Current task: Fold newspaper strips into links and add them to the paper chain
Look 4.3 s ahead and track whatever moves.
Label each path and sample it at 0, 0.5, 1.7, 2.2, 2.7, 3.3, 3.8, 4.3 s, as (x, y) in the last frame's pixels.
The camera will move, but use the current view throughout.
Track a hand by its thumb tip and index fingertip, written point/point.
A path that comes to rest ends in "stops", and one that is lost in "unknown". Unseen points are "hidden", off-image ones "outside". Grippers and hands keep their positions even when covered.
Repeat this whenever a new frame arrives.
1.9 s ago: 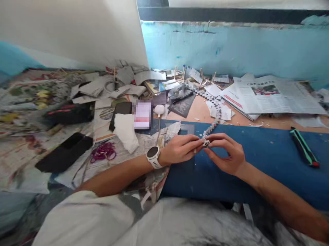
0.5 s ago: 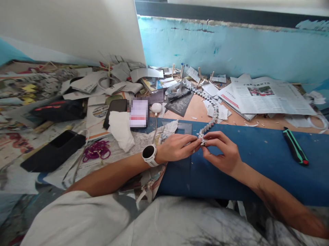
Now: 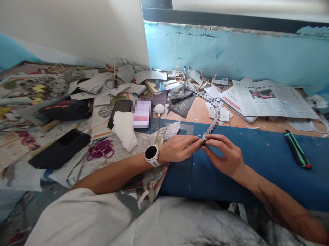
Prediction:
small folded paper link: (203, 141) (204, 141) (198, 131) (199, 131) (201, 133) (201, 131) (202, 135) (200, 136)
left hand: (198, 148)/(206, 142) (198, 147)/(206, 143) (197, 133)/(200, 128) (199, 135)/(200, 127) (200, 139)/(204, 134) (199, 137)/(201, 128) (200, 138)/(203, 131) (203, 144)/(203, 135)
right hand: (207, 149)/(205, 145) (207, 150)/(208, 144) (213, 141)/(212, 137) (210, 142)/(210, 137) (210, 144)/(207, 137) (212, 141)/(210, 133) (214, 138)/(214, 131) (213, 134)/(213, 128)

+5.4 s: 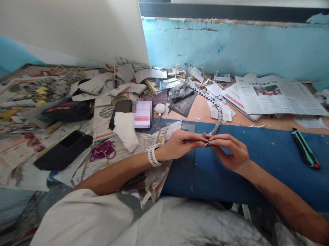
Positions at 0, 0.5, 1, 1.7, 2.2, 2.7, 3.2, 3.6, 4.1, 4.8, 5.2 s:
left hand: (205, 146)/(209, 143) (205, 149)/(209, 146) (204, 147)/(209, 141) (205, 147)/(208, 143) (205, 148)/(208, 142) (205, 142)/(209, 140) (205, 140)/(207, 138) (206, 143)/(207, 140) (208, 141)/(209, 140) (205, 139)/(206, 139) (204, 141)/(202, 136)
right hand: (215, 148)/(210, 144) (216, 149)/(211, 150) (216, 148)/(215, 149) (216, 150)/(213, 148) (216, 149)/(212, 149) (215, 147)/(213, 146) (217, 141)/(220, 134) (215, 135)/(216, 131) (214, 135)/(213, 133) (211, 141)/(211, 136) (213, 144)/(206, 136)

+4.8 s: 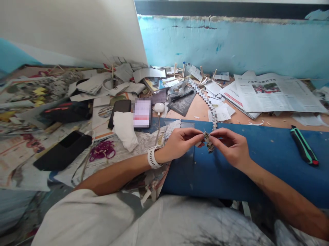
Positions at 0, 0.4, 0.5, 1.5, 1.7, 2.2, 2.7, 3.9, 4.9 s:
left hand: (204, 138)/(205, 137) (203, 140)/(201, 135) (202, 139)/(201, 135) (200, 147)/(207, 141) (199, 146)/(209, 139) (201, 145)/(207, 140) (203, 140)/(205, 138) (204, 140)/(204, 137) (194, 147)/(205, 143)
right hand: (210, 139)/(210, 135) (211, 143)/(205, 135) (211, 142)/(205, 135) (213, 140)/(207, 133) (216, 136)/(210, 129) (213, 137)/(208, 132) (211, 138)/(207, 133) (210, 141)/(206, 134) (208, 144)/(210, 138)

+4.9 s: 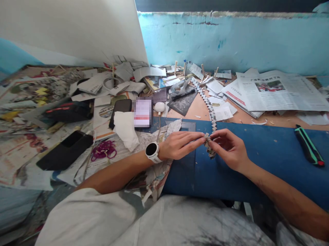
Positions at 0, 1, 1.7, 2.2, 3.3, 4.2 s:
zigzag paper chain: (213, 116) (213, 116) (213, 116) (213, 117) (214, 116) (219, 123)
left hand: (196, 147)/(207, 143) (207, 140)/(205, 139) (207, 138)/(204, 137) (202, 142)/(208, 136) (207, 138)/(206, 137) (206, 152)/(206, 147)
right hand: (210, 144)/(211, 138) (207, 145)/(209, 143) (207, 142)/(209, 141) (210, 139)/(212, 137) (205, 143)/(208, 138) (244, 110)/(243, 108)

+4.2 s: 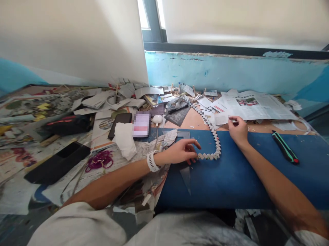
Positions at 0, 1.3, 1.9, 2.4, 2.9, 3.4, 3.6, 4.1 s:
newspaper strip: (224, 119) (202, 138) (201, 140) stops
left hand: (201, 156)/(201, 152) (195, 140)/(195, 137) (194, 137)/(194, 141) (196, 139)/(197, 140) (195, 145)/(200, 143) (197, 144)/(197, 139) (197, 143)/(196, 139) (199, 147)/(201, 141)
right hand: (230, 120)/(229, 118) (208, 139)/(208, 135) (209, 138)/(209, 141) (206, 141)/(206, 140) (208, 142)/(206, 136) (206, 145)/(206, 143) (206, 144)/(206, 138) (207, 140)/(207, 137)

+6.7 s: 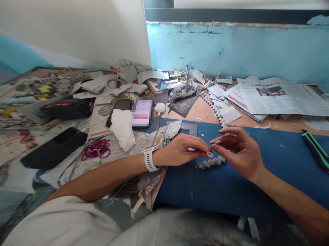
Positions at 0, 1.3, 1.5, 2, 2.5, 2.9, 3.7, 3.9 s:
newspaper strip: (211, 150) (210, 143) (209, 145) (210, 139) (210, 138) (216, 139) (217, 139) (216, 142)
left hand: (208, 157)/(213, 158) (209, 151)/(198, 149) (209, 149)/(205, 142) (208, 145)/(210, 141) (208, 146)/(212, 142) (213, 149)/(216, 142) (214, 142)/(215, 137) (212, 146)/(214, 139)
right hand: (213, 149)/(220, 134) (216, 143)/(214, 140) (215, 144)/(221, 135) (214, 141)/(223, 138) (214, 144)/(219, 137) (216, 144)/(220, 133) (217, 143)/(214, 140) (216, 146)/(210, 143)

